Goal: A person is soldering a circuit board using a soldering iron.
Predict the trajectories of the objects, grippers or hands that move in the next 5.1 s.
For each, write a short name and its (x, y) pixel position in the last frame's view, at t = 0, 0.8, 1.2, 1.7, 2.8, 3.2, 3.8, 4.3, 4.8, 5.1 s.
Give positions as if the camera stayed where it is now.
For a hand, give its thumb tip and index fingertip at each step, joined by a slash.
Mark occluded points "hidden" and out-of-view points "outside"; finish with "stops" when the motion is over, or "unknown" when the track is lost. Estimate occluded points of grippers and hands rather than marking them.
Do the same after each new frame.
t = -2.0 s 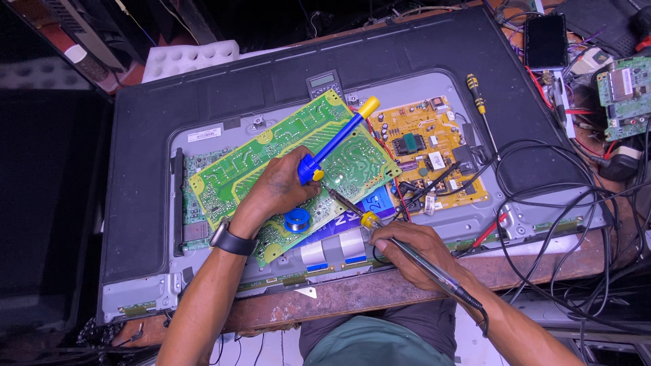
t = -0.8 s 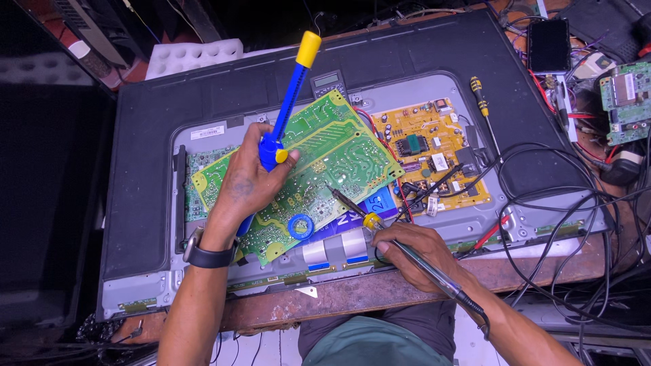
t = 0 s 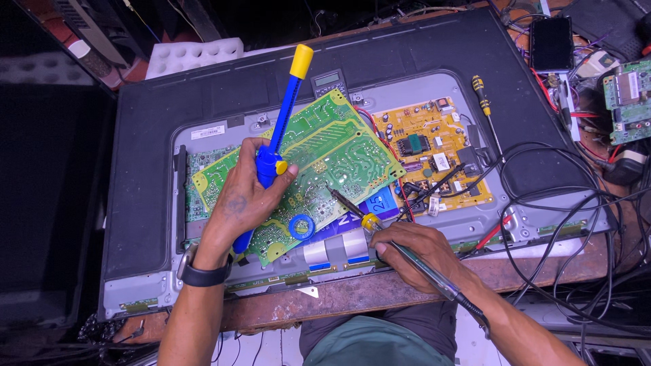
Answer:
blue and yellow desoldering pump: (270, 163) (338, 285) (378, 291) (246, 198) (256, 130) (257, 131) (266, 133) (286, 154) (199, 184) (355, 283)
soldering iron with yellow collar: (392, 242) (430, 190) (381, 224) (404, 235) (389, 245) (388, 246) (389, 246) (391, 246) (453, 222) (501, 169)
left hand: (294, 174)/(273, 154) (329, 298)/(340, 269) (396, 309)/(383, 283) (247, 204)/(251, 166) (270, 126)/(252, 100) (270, 129)/(258, 105) (280, 129)/(266, 103) (310, 156)/(295, 137) (201, 203)/(187, 151) (387, 297)/(369, 275)
right hand: (379, 243)/(367, 244) (422, 194)/(410, 193) (369, 228)/(359, 229) (391, 236)/(382, 239) (376, 245)/(367, 247) (377, 249)/(372, 251) (377, 247)/(373, 251) (378, 248)/(372, 250) (441, 223)/(429, 221) (496, 178)/(481, 167)

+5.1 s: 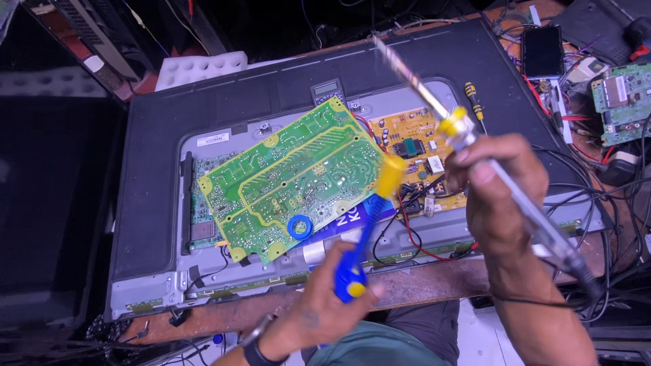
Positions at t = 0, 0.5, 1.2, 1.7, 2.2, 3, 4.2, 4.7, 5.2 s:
blue and yellow desoldering pump: (352, 274) (393, 295) (402, 289) (284, 185) (298, 177) (306, 176) (312, 173) (258, 166) (275, 167)
soldering iron with yellow collar: (483, 160) (388, 180) (404, 172) (399, 234) (390, 237) stops
small blue solder spool: (299, 227) (299, 227) (299, 227) (299, 227) (299, 227) (299, 227) (299, 227) (299, 227) (282, 217)
left hand: (383, 288)/(365, 267) (418, 306)/(409, 281) (430, 311)/(419, 288) (301, 204)/(286, 181) (313, 195)/(302, 173) (313, 199)/(309, 173) (321, 196)/(316, 170) (275, 185)/(261, 164) (291, 186)/(280, 165)
right hand: (478, 167)/(465, 159) (372, 193)/(357, 197) (387, 176)/(378, 180) (385, 235)/(378, 243) (375, 237)/(370, 244) (376, 236)/(371, 244) (377, 235)/(372, 244) (379, 240)/(375, 242) (378, 242)/(374, 245)

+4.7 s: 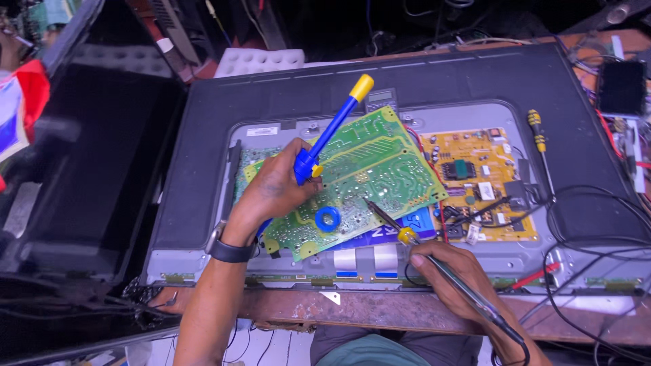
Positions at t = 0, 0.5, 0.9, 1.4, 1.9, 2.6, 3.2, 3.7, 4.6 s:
blue and yellow desoldering pump: (306, 165) (322, 168) (319, 166) (308, 170) (296, 170) (348, 177) (354, 178) (357, 180) (344, 180)
small blue solder spool: (328, 219) (318, 213) (309, 208) stops
left hand: (319, 186)/(310, 164) (334, 189)/(328, 167) (334, 192)/(332, 163) (319, 194)/(316, 165) (307, 190)/(305, 165) (347, 198)/(353, 171) (351, 196)/(357, 170) (352, 198)/(359, 171) (345, 201)/(347, 173)

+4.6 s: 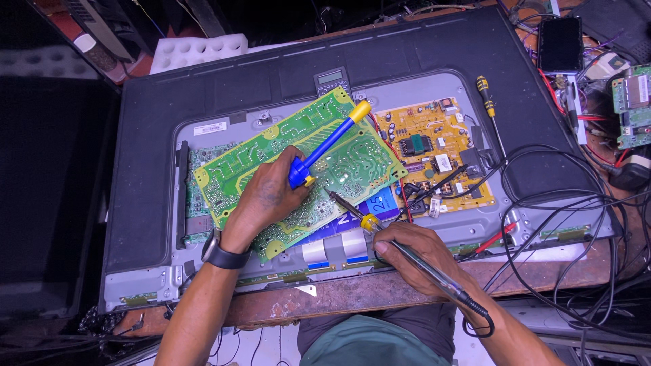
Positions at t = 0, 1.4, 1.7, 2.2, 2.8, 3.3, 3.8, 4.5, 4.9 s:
blue and yellow desoldering pump: (299, 173) (259, 173) (262, 175) (256, 186) (279, 215) (365, 310) (388, 282) (268, 247) (229, 141)
soldering iron with yellow collar: (392, 242) (393, 239) (392, 240) (390, 244) (417, 233) (421, 185) (377, 216) (403, 235) (389, 245)
left hand: (304, 195)/(301, 164) (280, 179)/(265, 155) (283, 184)/(265, 159) (273, 188)/(268, 166) (303, 222)/(290, 196) (380, 326)/(377, 297) (407, 299)/(403, 259) (269, 267)/(287, 228) (224, 143)/(216, 109)
right hand: (379, 242)/(370, 248) (380, 240)/(371, 246) (379, 241)/(371, 246) (376, 245)/(369, 252) (399, 235)/(390, 238) (431, 191)/(403, 199) (369, 222)/(355, 226) (390, 238)/(382, 240) (376, 245)/(369, 250)

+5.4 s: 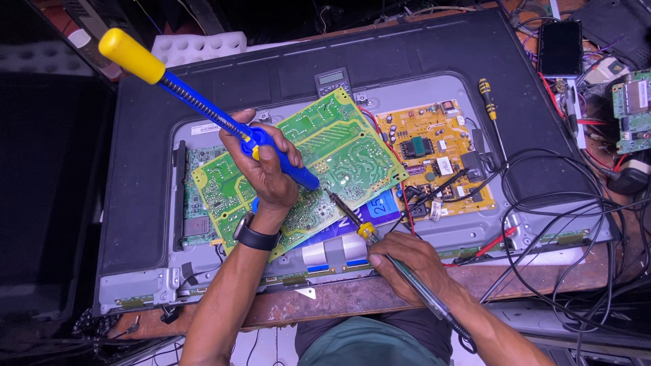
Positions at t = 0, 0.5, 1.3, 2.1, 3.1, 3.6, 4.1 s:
blue and yellow desoldering pump: (256, 142) (255, 143) (263, 143) (213, 186) (403, 322) (403, 274) (334, 251)
soldering iron with yellow collar: (387, 255) (386, 255) (388, 255) (448, 240) (422, 231) (369, 236) (453, 137)
left hand: (265, 145)/(254, 120) (261, 146)/(252, 120) (269, 147)/(260, 119) (224, 209)/(203, 152) (426, 335)/(417, 306) (432, 275)/(422, 282) (365, 264)/(356, 241)
right hand: (373, 256)/(370, 259) (374, 255)/(371, 260) (375, 256)/(371, 260) (436, 234)/(425, 239) (433, 277)/(396, 258) (358, 261)/(351, 255) (435, 135)/(426, 142)

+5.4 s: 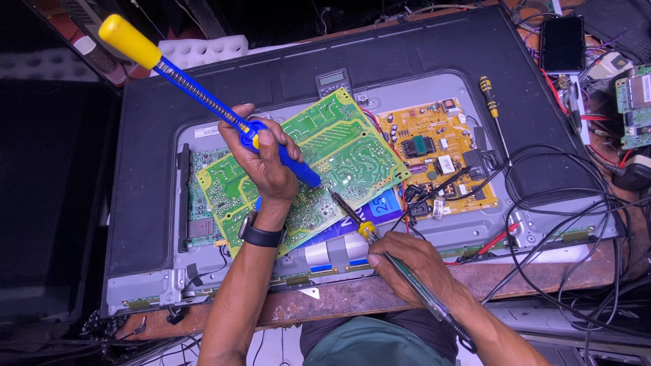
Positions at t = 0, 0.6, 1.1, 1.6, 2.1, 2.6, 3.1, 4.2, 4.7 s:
blue and yellow desoldering pump: (254, 136) (264, 137) (303, 174) (340, 221) (357, 257) (380, 258) (361, 195) (195, 121) (192, 125)
soldering iron with yellow collar: (387, 254) (387, 256) (420, 259) (531, 199) (484, 280) (479, 242) (619, 209) (360, 195) (358, 192)
left hand: (263, 131)/(253, 114) (273, 133)/(263, 115) (334, 187)/(317, 159) (350, 210)/(352, 207) (364, 235)/(345, 244) (426, 250)/(439, 244) (365, 199)/(369, 187) (196, 94)/(214, 106) (181, 93)/(203, 106)
right hand: (370, 256)/(370, 259) (370, 258)/(370, 259) (405, 261)/(402, 264) (516, 217)/(515, 203) (501, 323)/(469, 298) (483, 255)/(466, 247) (640, 234)/(611, 217) (341, 193)/(335, 191) (344, 193)/(334, 188)

